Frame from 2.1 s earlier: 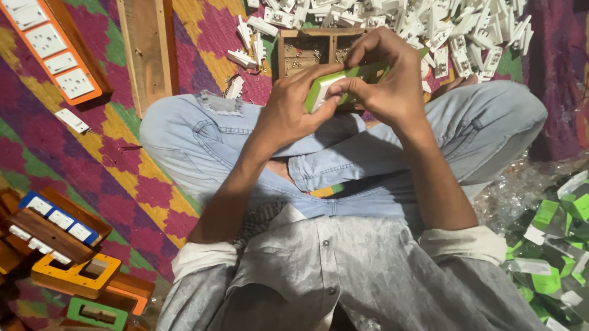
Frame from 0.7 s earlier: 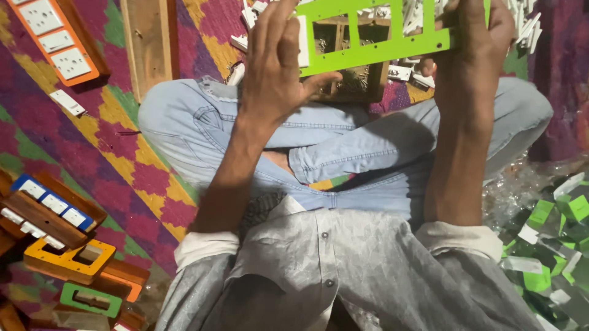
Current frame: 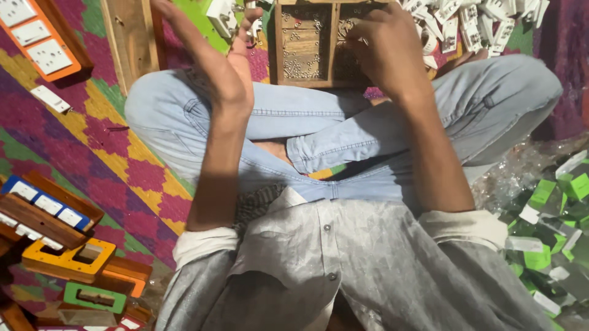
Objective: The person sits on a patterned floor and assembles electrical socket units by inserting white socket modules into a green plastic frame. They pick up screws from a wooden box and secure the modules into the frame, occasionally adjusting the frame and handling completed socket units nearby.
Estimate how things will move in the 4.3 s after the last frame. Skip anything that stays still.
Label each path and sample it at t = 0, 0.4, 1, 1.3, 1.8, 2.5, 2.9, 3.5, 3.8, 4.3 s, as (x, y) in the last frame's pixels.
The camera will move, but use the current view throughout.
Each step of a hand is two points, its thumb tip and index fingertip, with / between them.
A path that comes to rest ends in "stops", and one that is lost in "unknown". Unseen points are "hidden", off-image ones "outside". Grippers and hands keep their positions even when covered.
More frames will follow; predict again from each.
green plastic switchboard frame: (201, 17) (198, 15) outside outside outside outside outside outside outside outside
white socket module: (222, 16) (221, 20) (248, 23) (288, 41) (292, 40) (294, 41) (295, 42) (295, 41) (295, 41) (300, 45)
left hand: (168, 23)/outside (149, 17)/outside (182, 7)/outside (231, 9)/(300, 5) (239, 8)/outside (241, 8)/outside (242, 10)/outside (244, 9)/outside (243, 10)/outside (248, 9)/(294, 0)
right hand: (357, 41)/(353, 40) (356, 44)/(354, 40) (351, 22)/(358, 19) (362, 5)/(367, 1) (328, 47)/(327, 26) (315, 46)/(316, 32) (322, 47)/(323, 31) (315, 47)/(315, 29) (315, 46)/(316, 27) (319, 42)/(326, 32)

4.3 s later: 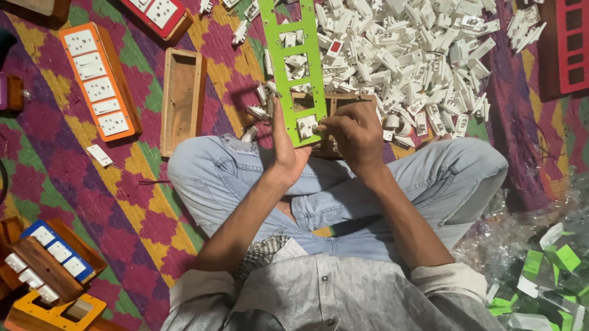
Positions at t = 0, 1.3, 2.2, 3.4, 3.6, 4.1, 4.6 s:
green plastic switchboard frame: (294, 64) (276, 61) (273, 64) (272, 68) (276, 67) (292, 68) (266, 88)
white socket module: (307, 127) (298, 121) (295, 122) (293, 124) (296, 123) (303, 114) (290, 119)
left hand: (272, 102)/(304, 98) (258, 103)/(292, 92) (256, 103)/(291, 91) (254, 103)/(286, 89) (257, 106)/(285, 95) (307, 117)/(274, 92) (294, 114)/(281, 95)
right hand: (322, 125)/(328, 119) (313, 133)/(316, 112) (311, 133)/(319, 120) (309, 135)/(318, 120) (305, 140)/(319, 117) (321, 130)/(321, 107) (353, 111)/(356, 109)

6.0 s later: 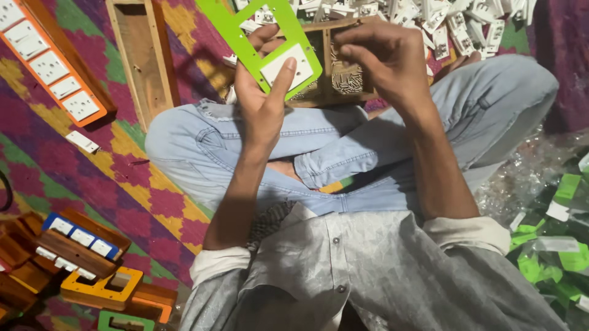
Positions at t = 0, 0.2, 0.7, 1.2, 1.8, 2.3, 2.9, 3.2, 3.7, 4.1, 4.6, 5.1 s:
green plastic switchboard frame: (260, 32) (264, 32) (272, 35) (279, 30) (296, 65) (289, 36) (240, 92) (245, 92) (260, 86) (283, 96) (295, 103) (285, 100)
white socket module: (286, 70) (290, 70) (296, 71) (301, 73) (363, 87) (293, 64) (198, 33) (216, 32) (240, 21) (274, 27) (295, 37) (278, 32)
left hand: (292, 63)/(271, 30) (296, 64)/(275, 31) (303, 65)/(286, 34) (308, 65)/(291, 34) (344, 117)/(368, 66) (309, 98)/(277, 35) (178, 54)/(225, 34) (188, 52)/(237, 35) (214, 50)/(260, 29) (241, 42)/(292, 25) (265, 48)/(310, 42) (245, 48)/(294, 35)
right hand: (342, 50)/(339, 40) (334, 63)/(332, 58) (323, 65)/(324, 59) (320, 64)/(335, 53) (371, 52)/(383, 42) (392, 35)/(388, 32) (322, 75)/(320, 70) (314, 89)/(307, 85) (313, 87)/(307, 78) (303, 85)/(295, 67) (301, 84)/(294, 69) (304, 83)/(310, 76)

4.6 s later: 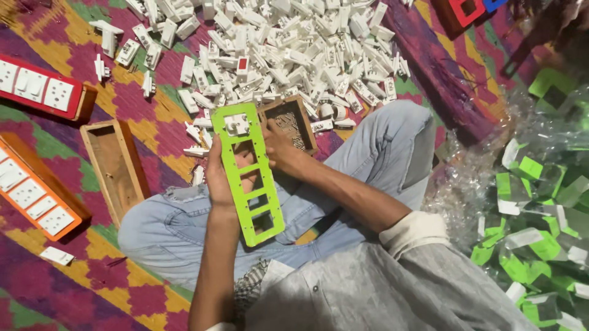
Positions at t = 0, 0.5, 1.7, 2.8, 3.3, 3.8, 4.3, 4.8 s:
white socket module: (237, 124) (220, 124) (243, 123) (240, 129) (238, 128) stops
left hand: (213, 137)/(249, 125) (196, 141)/(234, 123) (220, 141)/(254, 127) (212, 144)/(253, 132) (212, 143)/(247, 126) (209, 143)/(240, 123) stops
right hand: (257, 156)/(248, 146) (258, 155)/(261, 148) (263, 126)/(259, 118) (257, 127)/(262, 120) (256, 132)/(254, 122) (253, 139)/(250, 118) stops

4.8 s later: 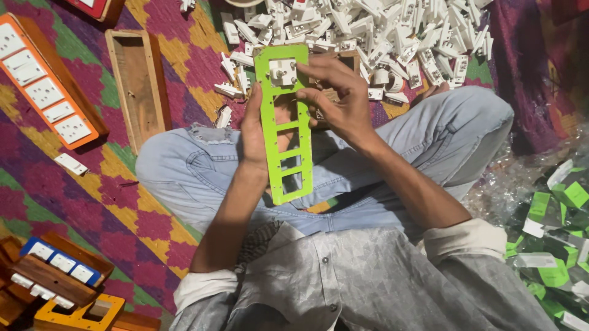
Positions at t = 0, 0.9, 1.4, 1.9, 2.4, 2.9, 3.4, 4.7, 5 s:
green plastic switchboard frame: (285, 125) (283, 125) (278, 125) (276, 127) (276, 125) (276, 125) (256, 113) (320, 93) (307, 95)
white socket module: (283, 72) (281, 72) (275, 74) (273, 76) (271, 75) (271, 75) (224, 66) (269, 106) (264, 106)
left hand: (253, 84)/(292, 70) (250, 86)/(292, 74) (242, 88)/(286, 71) (239, 88)/(282, 73) (238, 87)/(281, 71) (237, 88)/(282, 73) (196, 89)/(238, 66) (284, 98)/(284, 81) (279, 95)/(279, 86)
right hand: (300, 93)/(301, 68) (303, 95)/(306, 69) (300, 94)/(299, 74) (295, 95)/(296, 78) (292, 95)/(296, 79) (294, 96)/(299, 76) (310, 76)/(289, 77) (362, 43)/(367, 35) (339, 54)/(345, 59)

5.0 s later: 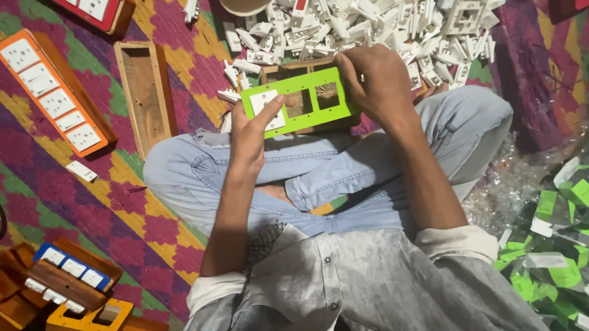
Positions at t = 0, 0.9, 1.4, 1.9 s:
green plastic switchboard frame: (308, 99) (302, 107) stops
left hand: (281, 99)/(281, 90) (264, 97)/(274, 93) (256, 100)/(261, 91) (263, 103)/(265, 93)
right hand: (339, 59)/(345, 63) (331, 73)/(339, 82) (328, 74)/(334, 78) (332, 71)/(334, 61)

